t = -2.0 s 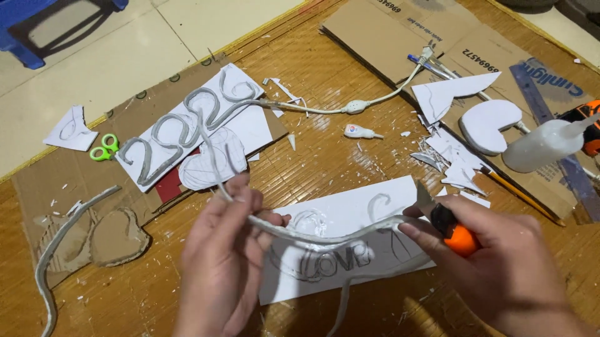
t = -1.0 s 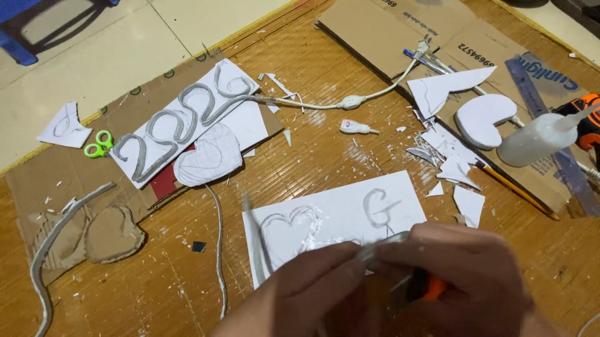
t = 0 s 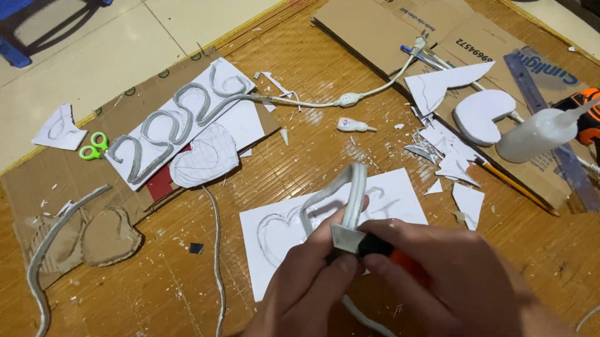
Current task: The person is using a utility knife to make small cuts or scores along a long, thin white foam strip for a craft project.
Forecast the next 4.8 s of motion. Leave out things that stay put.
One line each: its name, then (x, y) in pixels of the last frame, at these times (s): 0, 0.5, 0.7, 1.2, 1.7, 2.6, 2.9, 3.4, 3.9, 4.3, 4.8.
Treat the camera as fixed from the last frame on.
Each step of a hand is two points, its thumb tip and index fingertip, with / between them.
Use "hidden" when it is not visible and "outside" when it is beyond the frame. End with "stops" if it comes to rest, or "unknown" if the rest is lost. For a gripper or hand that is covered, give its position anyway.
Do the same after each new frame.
orange and black utility knife: (389, 253) (388, 249) (389, 249) (428, 214) (390, 237) (400, 232) (432, 210) (407, 247) (398, 237) (402, 234) (395, 235)
long thin white foam strip: (354, 201) (353, 202) (355, 202) (351, 200) (337, 215) (329, 200) (360, 205) (373, 204) (368, 195) (373, 192) (376, 194)
white board with heart and LOVE sketch: (330, 232) (330, 232) (330, 232) (330, 232) (330, 232) (336, 251) (336, 239) stops
left hand: (344, 268)/(359, 214) (349, 250)/(361, 209) (352, 246)/(366, 206) (344, 234)/(356, 209) (345, 237)/(358, 224) (319, 225)/(348, 205) (357, 233)/(379, 227) (375, 264)/(386, 224) (364, 243)/(376, 203) (370, 239)/(374, 196) (368, 235)/(379, 192)
right hand: (378, 268)/(358, 246) (380, 265)/(356, 243) (379, 262)/(360, 249) (407, 211)/(390, 197) (375, 250)/(362, 226) (390, 271)/(392, 194) (417, 217)/(403, 184) (395, 254)/(384, 265) (392, 249)/(365, 240) (397, 248)/(379, 231) (383, 245)/(379, 256)

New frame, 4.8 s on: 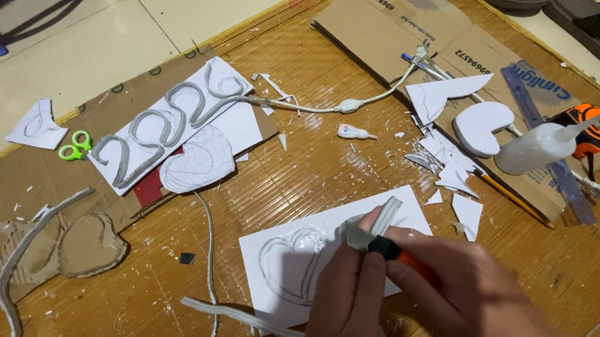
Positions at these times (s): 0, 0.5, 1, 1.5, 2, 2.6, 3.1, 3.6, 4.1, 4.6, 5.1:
long thin white foam strip: (384, 217) (380, 219) (378, 218) (374, 216) (371, 217) (369, 217) (355, 236) (378, 216) stops
left hand: (377, 261)/(386, 214) (366, 261)/(379, 225) (362, 261)/(372, 226) (358, 262)/(368, 228) (357, 263)/(366, 227) (361, 259)/(365, 230) (367, 254)/(363, 217) (368, 262)/(371, 218) (360, 260)/(362, 225) (361, 258)/(367, 228) (358, 259)/(376, 228)
right hand: (386, 267)/(379, 276) (386, 268)/(377, 289) (392, 276)/(385, 249) (384, 277)/(375, 241) (379, 276)/(360, 242) (392, 277)/(359, 252) (400, 264)/(368, 238) (392, 269)/(361, 250) (383, 277)/(374, 242) (387, 273)/(365, 250) (382, 274)/(372, 246)

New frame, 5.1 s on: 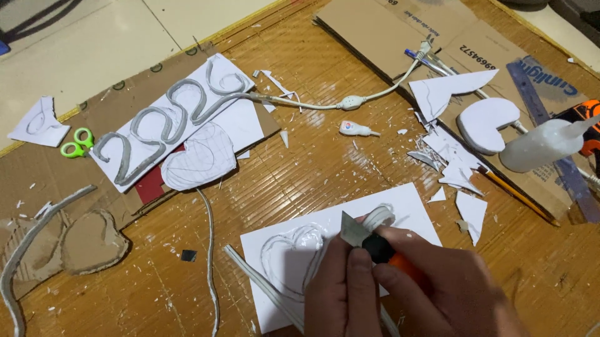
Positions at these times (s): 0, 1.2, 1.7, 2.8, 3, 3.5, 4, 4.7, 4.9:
orange and black utility knife: (390, 256) (391, 257) (390, 256) (394, 249) (440, 258) (453, 239) (504, 243) (453, 252) (448, 249)
long thin white foam strip: (376, 218) (373, 218) (373, 218) (369, 218) (367, 220) (397, 242) (373, 199) (390, 259) (383, 246)
left hand: (359, 258)/(377, 228) (365, 262)/(374, 225) (364, 263)/(370, 230) (360, 249)/(357, 230) (343, 242)/(372, 216) (381, 263)/(384, 258) (325, 232)/(357, 227) (388, 272)/(408, 278) (390, 262)/(409, 274)
right hand: (383, 274)/(374, 246) (390, 276)/(355, 259) (393, 276)/(358, 255) (387, 268)/(363, 239) (446, 217)/(403, 215) (411, 250)/(403, 218) (436, 237)/(451, 221) (438, 272)/(418, 266) (439, 276)/(423, 264)

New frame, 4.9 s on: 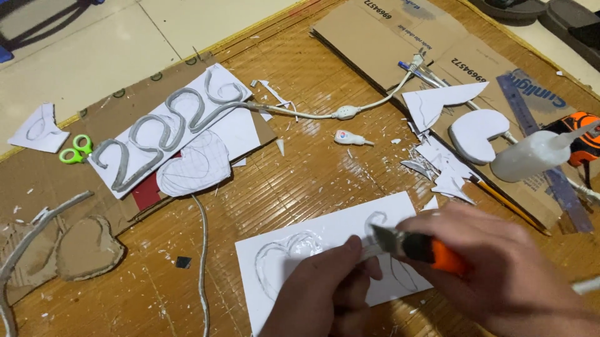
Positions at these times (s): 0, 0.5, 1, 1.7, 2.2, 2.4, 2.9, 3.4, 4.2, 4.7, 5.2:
orange and black utility knife: (434, 253) (471, 250) (461, 247) (493, 208) (396, 252) (385, 273) (393, 276) (390, 276) (392, 271) (409, 249) (407, 276)
long thin white foam strip: (371, 250) (353, 242) (223, 219) (264, 213) (343, 216) (345, 219) (351, 224) (349, 226) (354, 220) (360, 209) (364, 223)
left hand: (377, 265)/(396, 277) (286, 243)/(267, 271) (84, 297)/(73, 269) (254, 233)/(277, 243) (334, 261)/(348, 242) (339, 256)/(352, 226) (359, 283)/(358, 225) (355, 285)/(355, 232) (350, 277)/(363, 243) (362, 277)/(366, 222) (372, 286)/(370, 226)
right hand: (426, 279)/(410, 268) (426, 297)/(421, 279) (438, 269)/(418, 236) (466, 208)/(451, 177) (397, 260)/(370, 247) (377, 287)/(359, 266) (386, 287)/(364, 255) (381, 287)/(360, 246) (383, 286)/(373, 249) (395, 261)/(382, 235) (393, 292)/(367, 263)

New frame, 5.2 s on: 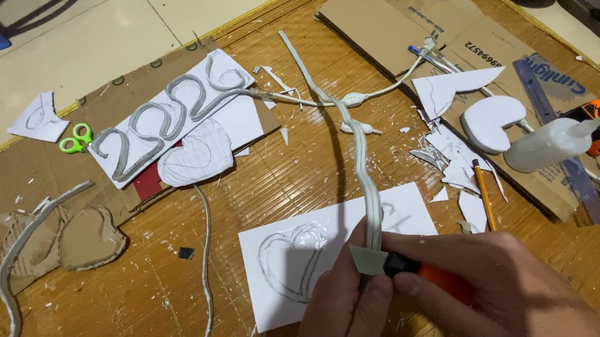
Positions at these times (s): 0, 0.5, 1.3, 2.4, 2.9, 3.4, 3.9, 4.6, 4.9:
orange and black utility knife: (418, 271) (408, 268) (416, 275) (409, 270) (495, 235) (444, 241) (446, 238) (403, 259) (406, 264)
long thin white foam strip: (373, 215) (367, 214) (373, 216) (373, 212) (348, 212) (392, 226) (391, 226) (381, 213) (378, 214)
left hand: (382, 282)/(380, 218) (373, 275)/(379, 216) (377, 279)/(377, 219) (370, 279)/(374, 225) (348, 250)/(364, 207) (374, 270)/(396, 275) (381, 285)/(390, 249) (371, 275)/(384, 233) (370, 277)/(380, 229)
right hand: (403, 287)/(376, 256) (397, 280)/(373, 243) (400, 286)/(377, 259) (392, 286)/(374, 250) (488, 199)/(446, 182) (410, 233)/(403, 236) (400, 229)/(399, 217) (388, 275)/(388, 284) (393, 281)/(378, 286)

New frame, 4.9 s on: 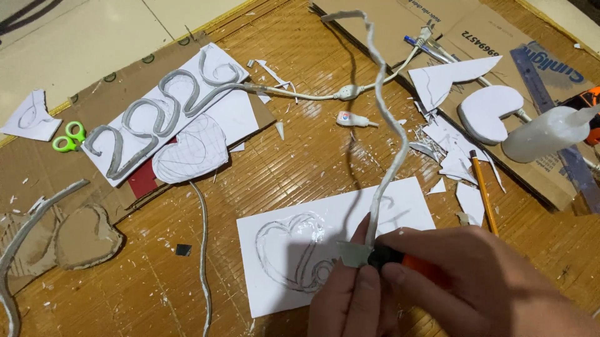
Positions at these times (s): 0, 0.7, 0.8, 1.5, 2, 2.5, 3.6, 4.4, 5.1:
long thin white foam strip: (375, 211) (378, 211) (376, 209) (376, 211) (378, 211) (381, 212) (386, 211) (391, 205) (386, 204)
left hand: (367, 275)/(377, 226) (372, 276)/(375, 232) (374, 278)/(373, 229) (362, 266)/(369, 231) (353, 271)/(361, 243) (353, 268)/(363, 242) (358, 267)/(356, 248) (364, 266)/(378, 221) (358, 257)/(368, 244)
right hand: (391, 278)/(376, 284) (395, 276)/(381, 269) (397, 281)/(390, 284) (390, 274)/(381, 253) (383, 278)/(368, 253) (384, 278)/(367, 256) (392, 277)/(374, 262) (386, 259)/(370, 242) (388, 262)/(386, 234)

